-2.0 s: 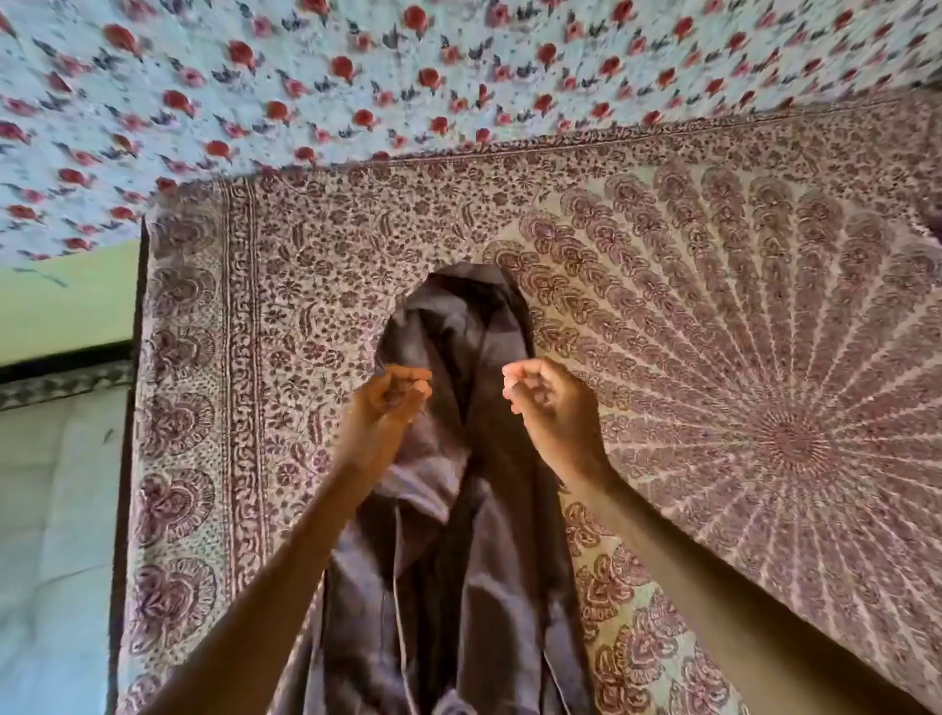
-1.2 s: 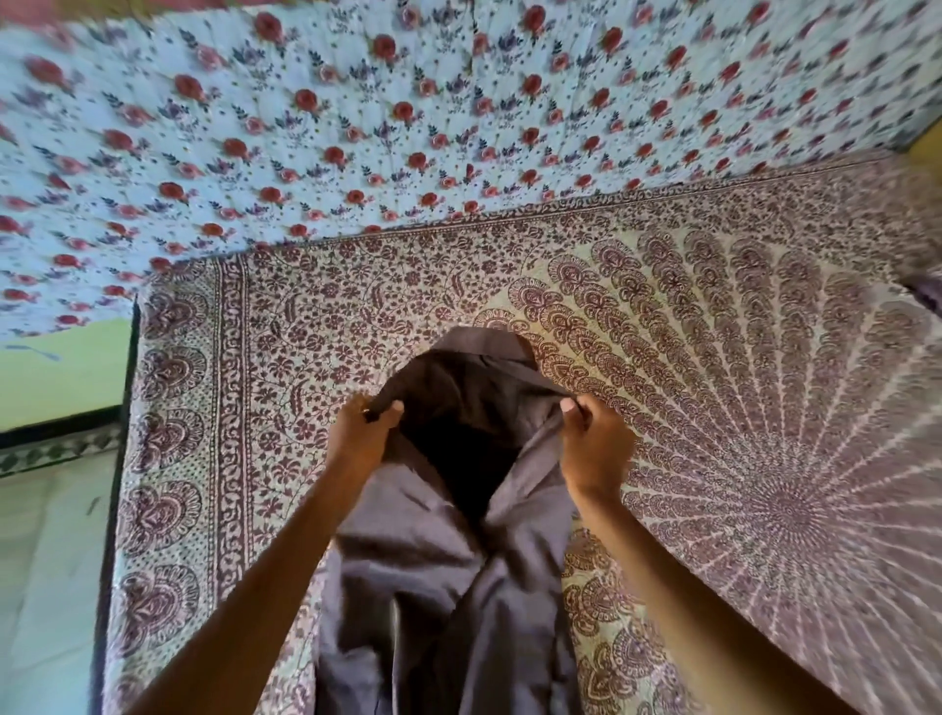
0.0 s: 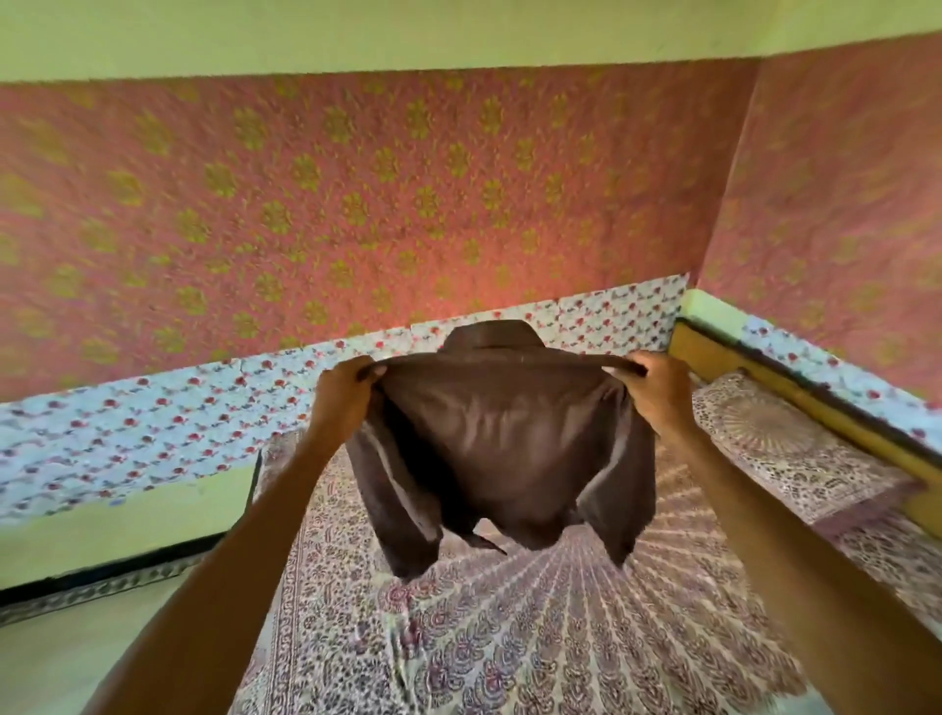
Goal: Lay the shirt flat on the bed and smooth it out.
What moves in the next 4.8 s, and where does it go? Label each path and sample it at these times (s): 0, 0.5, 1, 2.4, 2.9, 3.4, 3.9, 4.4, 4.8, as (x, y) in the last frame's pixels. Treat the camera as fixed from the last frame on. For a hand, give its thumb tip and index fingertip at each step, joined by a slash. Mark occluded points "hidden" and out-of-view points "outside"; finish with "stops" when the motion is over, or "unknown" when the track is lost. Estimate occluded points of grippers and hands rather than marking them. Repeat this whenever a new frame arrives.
dark brown long-sleeved shirt: (503, 464) (525, 546) (523, 471) (566, 479) (531, 522) (527, 570) (529, 549) (533, 549) (527, 541)
left hand: (379, 370)/(381, 383) (426, 387)/(413, 411) (426, 348)/(422, 359) (447, 328)/(434, 338) (441, 438)/(437, 446) (452, 477)/(452, 483) (464, 464)/(459, 474) (498, 465)/(492, 463) (496, 458)/(493, 450)
right hand: (603, 373)/(615, 377) (660, 382)/(661, 379) (611, 357)/(611, 345) (668, 331)/(670, 333) (594, 416)/(592, 416) (572, 493)/(571, 486) (562, 469)/(565, 467) (522, 463)/(530, 462) (527, 454)/(529, 452)

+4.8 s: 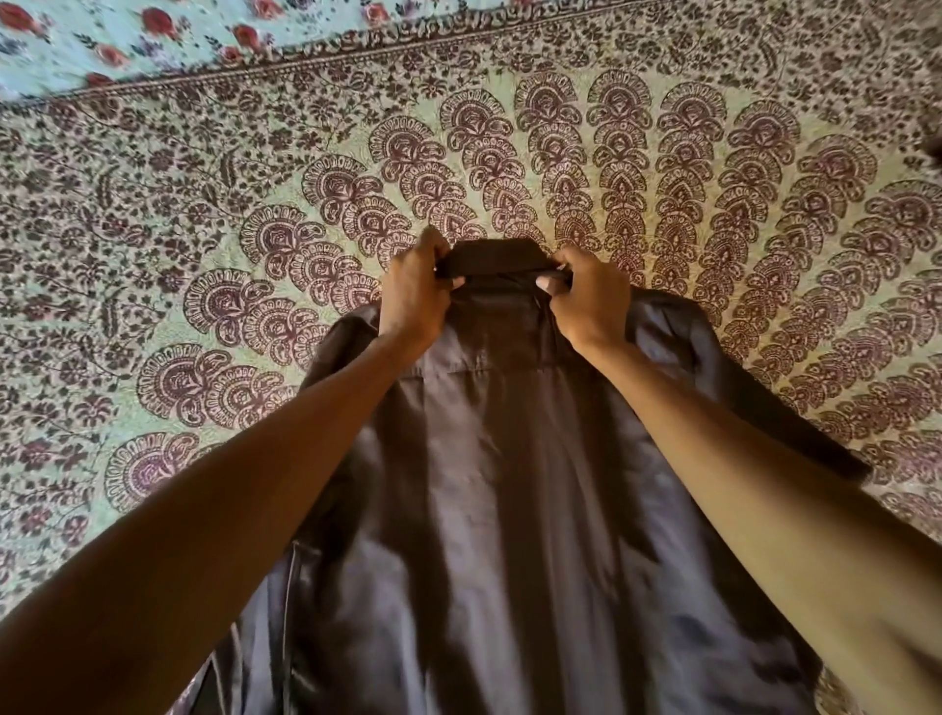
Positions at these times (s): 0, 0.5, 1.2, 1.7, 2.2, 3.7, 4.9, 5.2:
dark brown long-sleeved shirt: (515, 575) (545, 538) (577, 543) (573, 559) (578, 558) (522, 573) (527, 576) (533, 582)
left hand: (454, 282)/(443, 259) (549, 324)/(540, 285) (588, 372)/(595, 284) (589, 370)/(599, 284) (590, 373)/(598, 284) (310, 305)/(305, 314) (315, 386)/(324, 334) (299, 535)/(308, 509)
right hand: (546, 274)/(552, 265) (626, 284)/(653, 270) (744, 375)/(761, 392) (815, 437)/(847, 391) (879, 352)/(917, 306) (389, 325)/(403, 288) (386, 356)/(414, 303) (383, 513)/(396, 450)

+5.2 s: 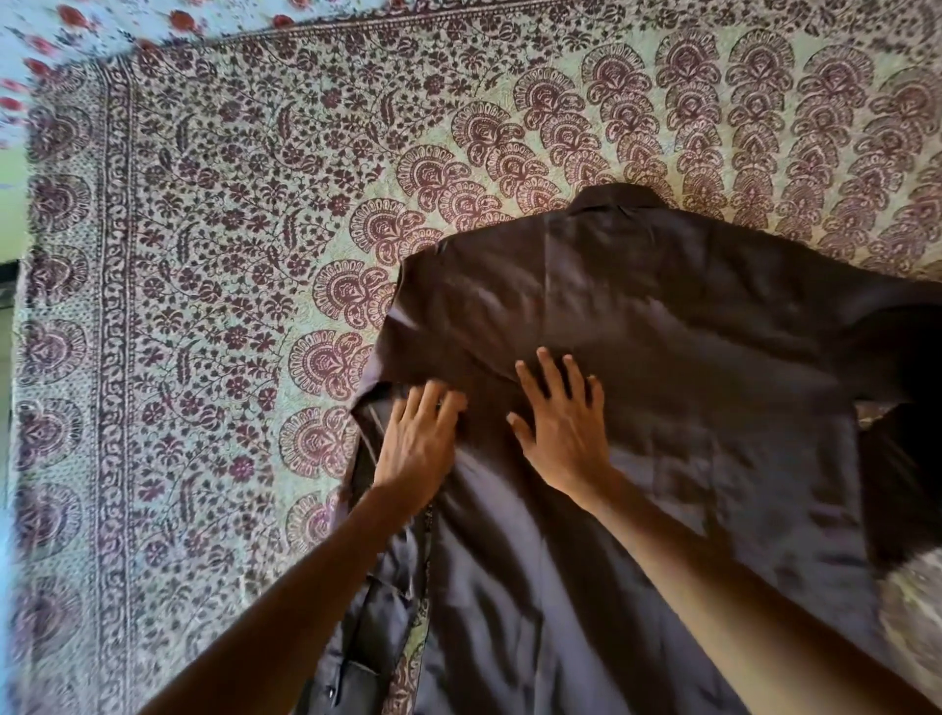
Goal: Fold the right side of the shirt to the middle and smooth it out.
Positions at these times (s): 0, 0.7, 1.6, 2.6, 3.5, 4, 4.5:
dark brown long-sleeved shirt: (648, 479) (644, 538) (628, 625) (661, 633) (697, 629) (700, 644) (685, 537)
left hand: (450, 421)/(459, 402) (405, 663)/(425, 656) outside outside outside outside (850, 494)/(835, 438)
right hand: (514, 415)/(527, 366) outside outside outside outside outside outside

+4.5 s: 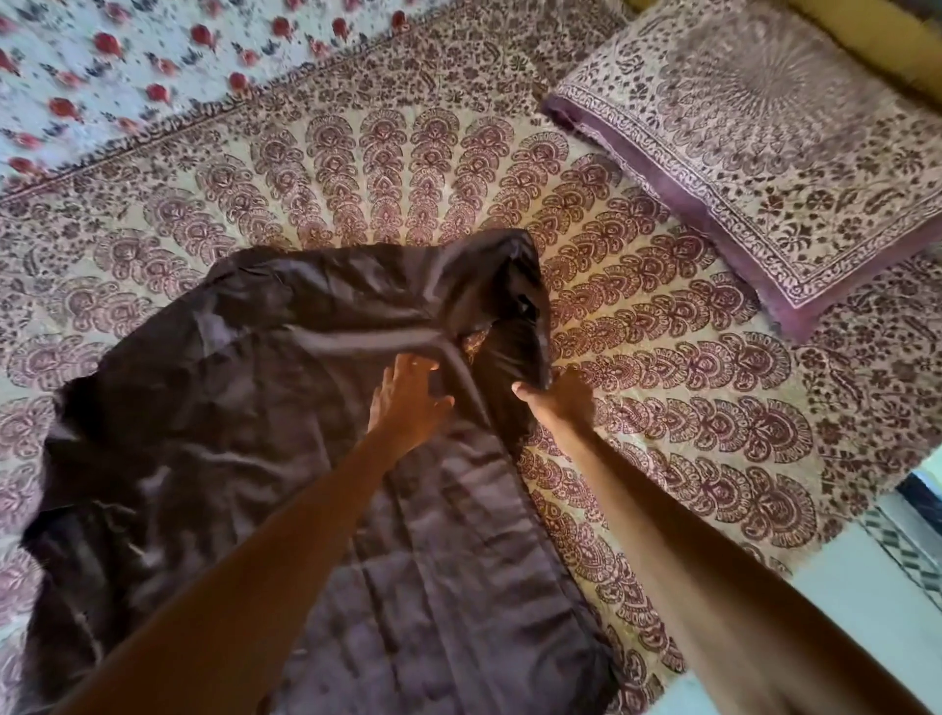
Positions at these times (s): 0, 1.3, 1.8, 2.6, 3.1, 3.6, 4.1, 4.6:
dark brown long-sleeved shirt: (339, 494) (383, 383) (413, 366) (332, 438) (322, 437) (369, 379) (396, 368) (404, 373)
left hand: (451, 401)/(435, 365) (570, 295)/(549, 263) (599, 292)/(575, 267) (446, 302)/(417, 281) (424, 298)/(403, 270) (541, 281)/(518, 251) (530, 280)/(493, 249) (537, 286)/(513, 258)
right hand: (516, 380)/(552, 390) (683, 256)/(699, 247) (753, 214)/(751, 198) (580, 294)/(607, 265) (454, 301)/(455, 269) (589, 281)/(596, 247) (679, 258)/(700, 238) (712, 246)/(713, 243)

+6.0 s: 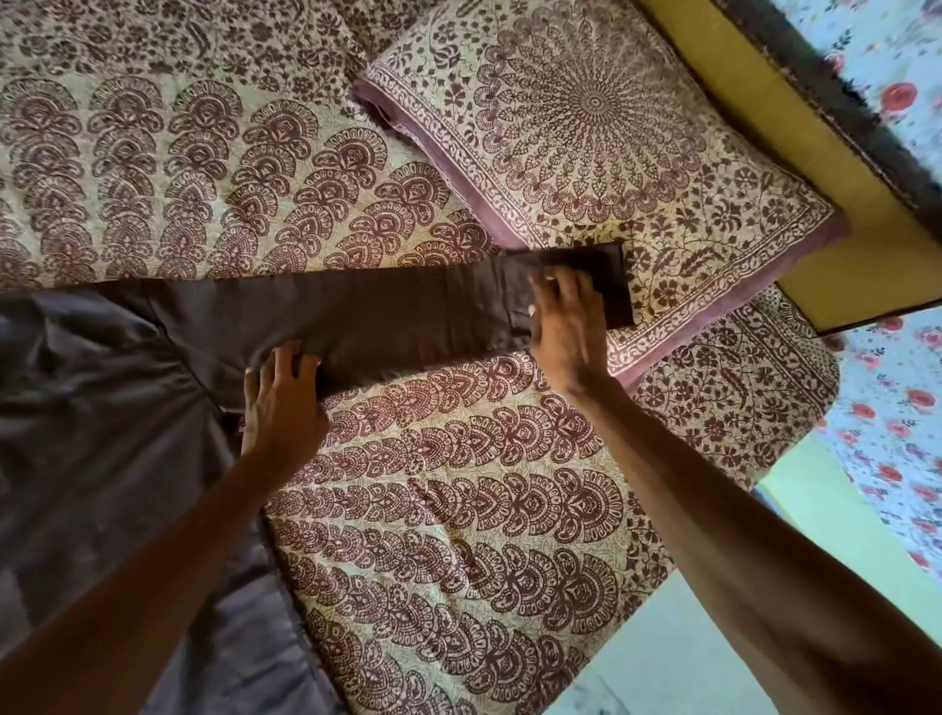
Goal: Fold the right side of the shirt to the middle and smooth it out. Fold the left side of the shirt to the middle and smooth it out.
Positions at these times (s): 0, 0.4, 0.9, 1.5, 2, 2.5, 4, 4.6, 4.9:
dark brown long-sleeved shirt: (96, 531) (58, 562) (36, 600) (36, 600) outside outside outside outside outside
left hand: (309, 416)/(312, 366) (332, 390)/(311, 351) (141, 402)/(99, 365) outside outside outside outside outside outside
right hand: (537, 320)/(538, 275) (462, 351)/(473, 309) (196, 399)/(189, 353) (56, 401)/(78, 349) outside outside outside outside outside

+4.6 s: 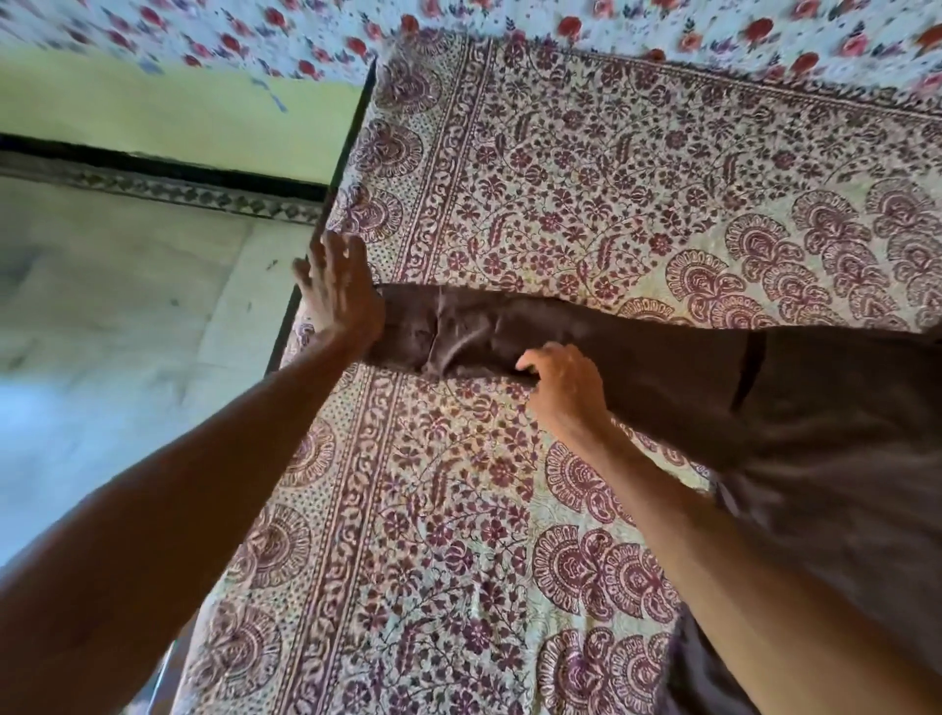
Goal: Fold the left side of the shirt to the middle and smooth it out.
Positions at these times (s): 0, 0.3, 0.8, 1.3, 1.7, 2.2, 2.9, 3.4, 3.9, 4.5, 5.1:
dark brown long-sleeved shirt: (890, 604) (858, 581) (871, 589) outside outside (842, 563) (902, 609) outside outside outside outside
left hand: (365, 289)/(351, 251) (448, 338)/(424, 297) (431, 321)/(402, 281) (724, 402)/(736, 360) (595, 334)/(558, 303) (500, 350)/(481, 307) (498, 352)/(501, 321) (776, 352)/(759, 320) outside outside outside
right hand: (541, 386)/(519, 363) (487, 384)/(502, 363) (524, 379)/(518, 387) (769, 407)/(787, 375) (731, 393)/(754, 354) (542, 364)/(564, 323) (614, 384)/(615, 373) (706, 507)/(720, 516) outside/(930, 603) (941, 676)/outside outside

